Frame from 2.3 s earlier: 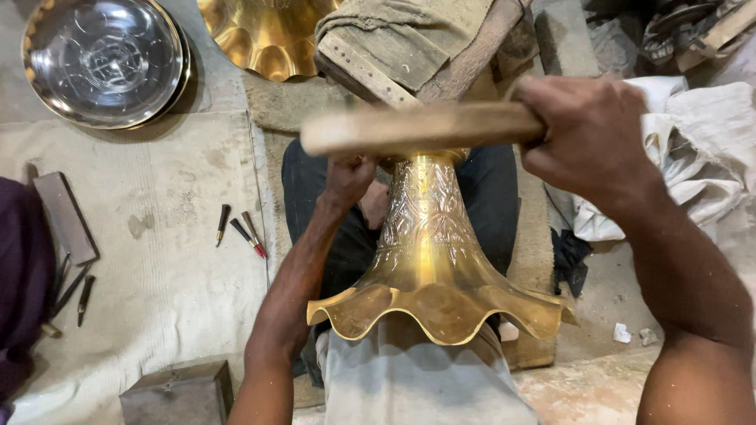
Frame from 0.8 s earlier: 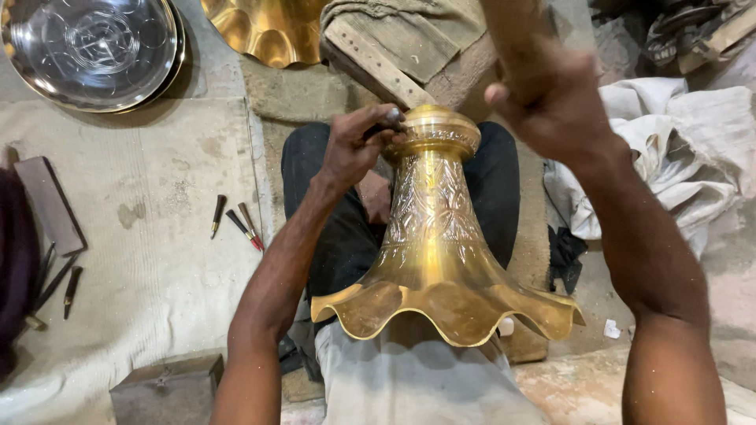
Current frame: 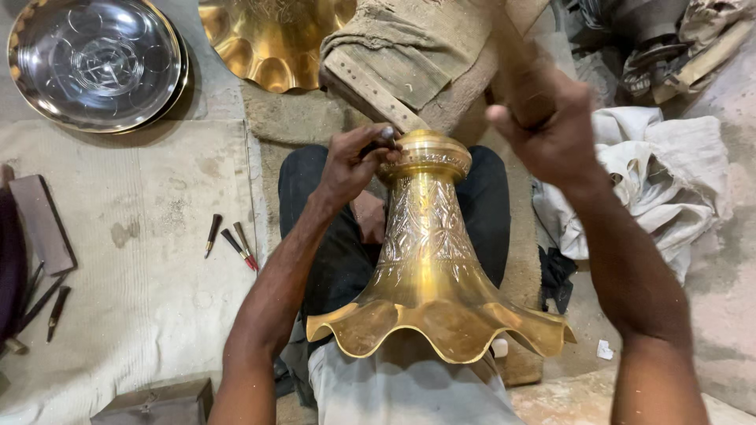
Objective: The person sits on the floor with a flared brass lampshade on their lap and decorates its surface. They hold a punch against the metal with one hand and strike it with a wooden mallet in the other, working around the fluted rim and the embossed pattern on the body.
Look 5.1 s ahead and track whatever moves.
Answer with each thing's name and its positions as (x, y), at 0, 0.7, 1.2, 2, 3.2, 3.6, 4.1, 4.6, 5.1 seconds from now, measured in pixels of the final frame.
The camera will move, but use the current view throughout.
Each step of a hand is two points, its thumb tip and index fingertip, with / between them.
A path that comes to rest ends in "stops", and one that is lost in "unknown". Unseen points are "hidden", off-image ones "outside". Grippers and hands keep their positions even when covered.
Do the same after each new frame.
flared brass lampshade: (428, 262) (428, 262) (428, 262) (428, 262) (422, 247) (429, 266) stops
wooden mallet stick: (517, 65) (423, 120) (425, 127) (528, 215) (515, 212) (515, 212) (509, 222) (548, 123) (519, 112)
dark metal punch: (383, 138) (373, 148) (371, 153) (263, 235) (338, 245) (332, 221) (436, 132) (448, 137) (446, 138)
left hand: (388, 145)/(400, 128) (387, 142)/(398, 129) (385, 150)/(398, 135) (272, 237)/(273, 232) (351, 262)/(349, 238) (346, 242)/(348, 225) (441, 150)/(442, 128) (442, 154)/(451, 126) (442, 150)/(451, 129)
right hand: (498, 109)/(495, 109) (500, 108)/(509, 107) (499, 125)/(506, 116) (507, 226)/(512, 247) (453, 287)/(434, 298) (512, 229)/(503, 231) (505, 234)/(503, 241) (566, 207)/(588, 173) (558, 174)/(566, 136)

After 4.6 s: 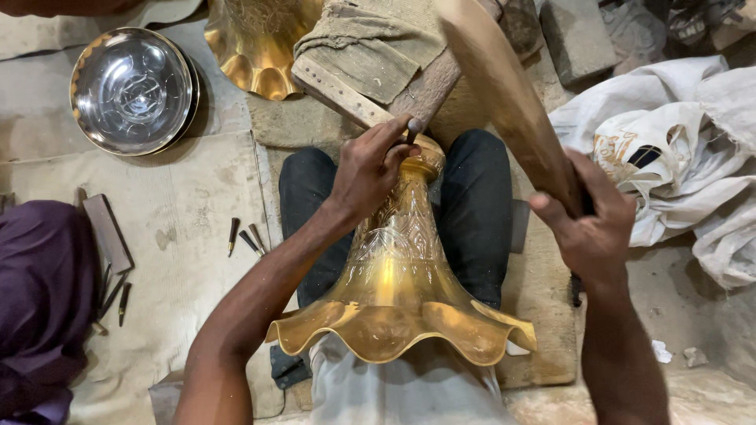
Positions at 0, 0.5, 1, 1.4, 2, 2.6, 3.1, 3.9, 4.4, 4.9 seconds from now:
wooden mallet stick: (514, 104) (469, 97) (461, 116) (465, 124) (472, 105) (468, 133) (493, 103) (419, 113) (425, 104) (426, 78)
dark metal punch: (412, 130) (413, 131) (414, 131) (414, 134) (417, 134) (418, 139) (392, 128) (394, 133) (394, 128) (392, 127)
left hand: (410, 148)/(413, 118) (410, 144)/(416, 121) (406, 145)/(417, 120) (398, 147)/(418, 120) (401, 148)/(421, 119) (414, 153)/(423, 134) (397, 138)/(397, 119) stops
right hand: (532, 198)/(563, 157) (508, 165)/(521, 119) (496, 174)/(517, 126) (495, 183)/(509, 151) (508, 176)/(525, 134) (501, 202)/(521, 156) (516, 181)/(548, 126) (475, 165)/(465, 106) (474, 155)/(470, 99) (477, 149)/(475, 89)

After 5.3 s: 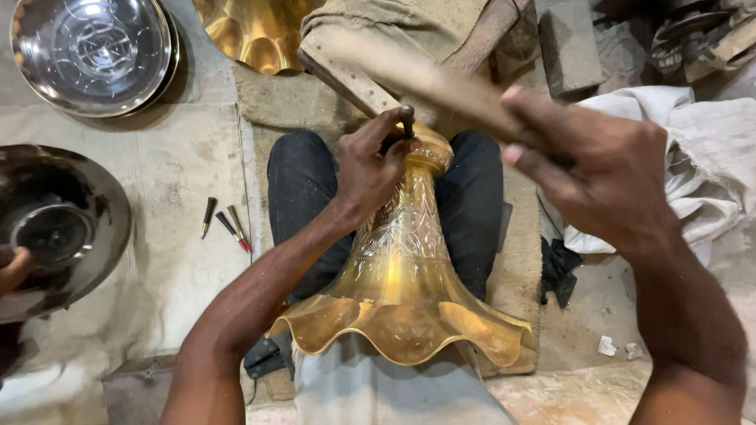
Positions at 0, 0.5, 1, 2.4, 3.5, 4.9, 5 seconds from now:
wooden mallet stick: (437, 87) (440, 111) (446, 114) (445, 148) (427, 96) (446, 134) (450, 132)
dark metal punch: (408, 123) (407, 126) (406, 128) (394, 148) (389, 132) (380, 154) (382, 150)
left hand: (410, 134)/(411, 118) (410, 133)/(411, 117) (411, 141)/(410, 122) (402, 148)/(409, 139) (402, 142)/(398, 128) (386, 144)/(399, 137) (379, 148)/(396, 140)
right hand: (498, 147)/(502, 96) (498, 170)/(498, 117) (492, 174)/(494, 125) (490, 214)/(514, 166) (506, 87)/(513, 84) (524, 147)/(532, 140) (524, 151)/(538, 144)

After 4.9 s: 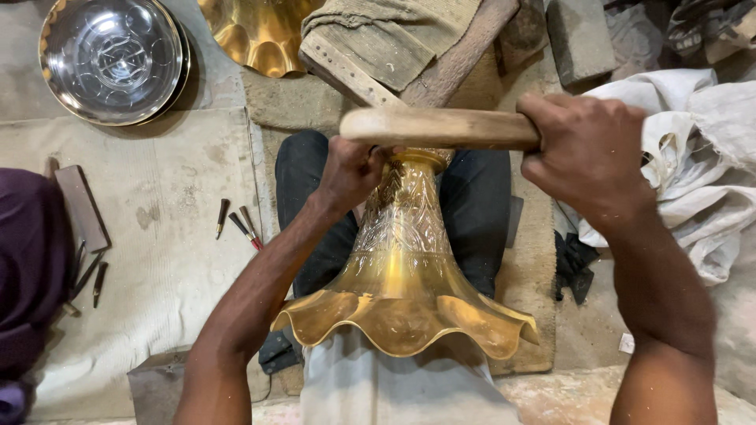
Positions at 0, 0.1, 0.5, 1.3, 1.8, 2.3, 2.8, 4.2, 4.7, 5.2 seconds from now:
wooden mallet stick: (446, 129) (451, 127) (532, 113) (477, 122) (490, 124) (464, 141) (476, 130) (469, 133) (464, 133) (525, 163)
dark metal punch: (380, 151) (383, 147) (362, 101) (420, 132) (425, 131) (416, 136) (423, 131) stops
left hand: (387, 140)/(399, 134) (380, 145)/(396, 136) (377, 115)/(374, 94) (410, 141)/(429, 124) (411, 140)/(429, 127) (410, 138)/(427, 127) stops
right hand: (526, 138)/(533, 131) (526, 142)/(541, 134) (526, 187)/(563, 163) (492, 204)/(533, 158) (493, 214)/(526, 175) (492, 211)/(513, 171) (507, 207)/(532, 166) (495, 203)/(515, 164) (495, 211)/(514, 171) (501, 206)/(541, 154)

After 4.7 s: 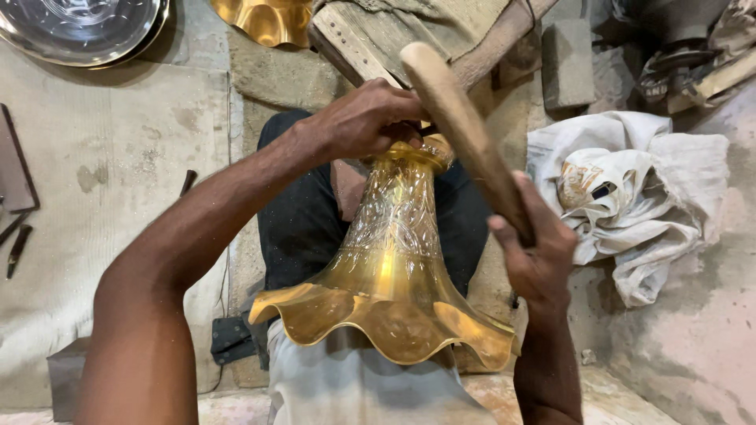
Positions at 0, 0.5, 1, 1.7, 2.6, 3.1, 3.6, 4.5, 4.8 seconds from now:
wooden mallet stick: (470, 142) (525, 180) (546, 121) (413, 80) (391, 75) (408, 122) (408, 128) (393, 117) (409, 135)
dark metal punch: (428, 130) (433, 130) (365, 115) (370, 116) (369, 119) (365, 133) stops
left hand: (415, 130)/(437, 124) (414, 134)/(437, 128) (380, 125)/(377, 111) (385, 131)/(383, 114) (387, 134)/(381, 116) (383, 134)/(384, 117) (377, 128)/(385, 114) (375, 129)/(389, 122) (373, 130)/(389, 122)
right hand: (489, 221)/(513, 186) (497, 218)/(540, 173) (519, 201)/(556, 174) (463, 142)/(477, 78) (461, 153)/(466, 100) (464, 180)/(459, 129) (452, 197)/(465, 139) (456, 208)/(472, 153) (461, 212)/(476, 163)

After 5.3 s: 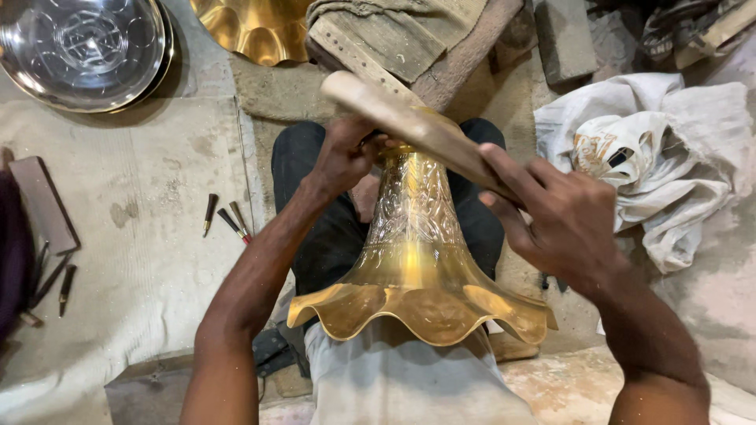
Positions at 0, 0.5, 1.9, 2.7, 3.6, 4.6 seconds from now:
wooden mallet stick: (423, 132) (625, 81) (450, 109) (463, 88) (567, 26) (461, 84)
dark metal punch: (371, 138) (396, 121) (395, 132) (408, 117) (408, 110) (402, 116)
left hand: (375, 134)/(397, 123) (400, 126)/(407, 108) (393, 121)/(415, 111) (403, 121)/(412, 109) (401, 124)/(411, 103) (400, 126)/(410, 109)
right hand: (480, 203)/(487, 149) (522, 171)/(557, 158) (519, 95)/(530, 102) (522, 80)/(529, 90) (510, 79)/(528, 85) (526, 85)/(529, 73)

